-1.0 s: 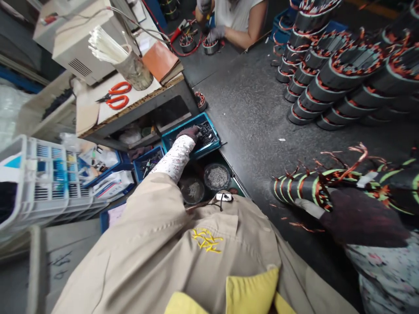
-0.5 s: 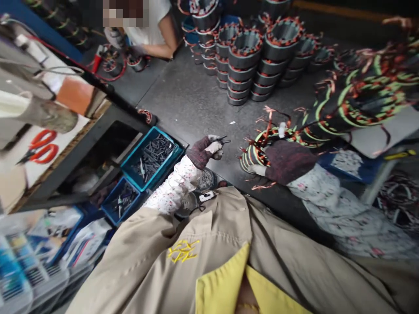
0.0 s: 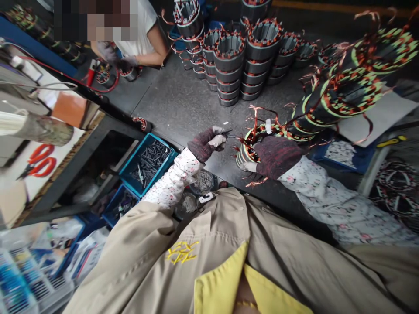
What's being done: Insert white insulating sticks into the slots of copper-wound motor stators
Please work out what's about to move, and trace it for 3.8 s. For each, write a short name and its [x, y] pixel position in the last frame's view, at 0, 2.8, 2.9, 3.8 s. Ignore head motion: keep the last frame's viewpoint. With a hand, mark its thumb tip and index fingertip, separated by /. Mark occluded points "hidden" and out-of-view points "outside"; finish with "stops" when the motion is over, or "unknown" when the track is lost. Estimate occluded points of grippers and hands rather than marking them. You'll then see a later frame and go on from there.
left hand: [228, 135]/[223, 139] [231, 144]/[230, 143] [229, 144]/[231, 143] [228, 140]/[226, 140]
right hand: [243, 164]/[254, 157] [247, 163]/[259, 153] stops

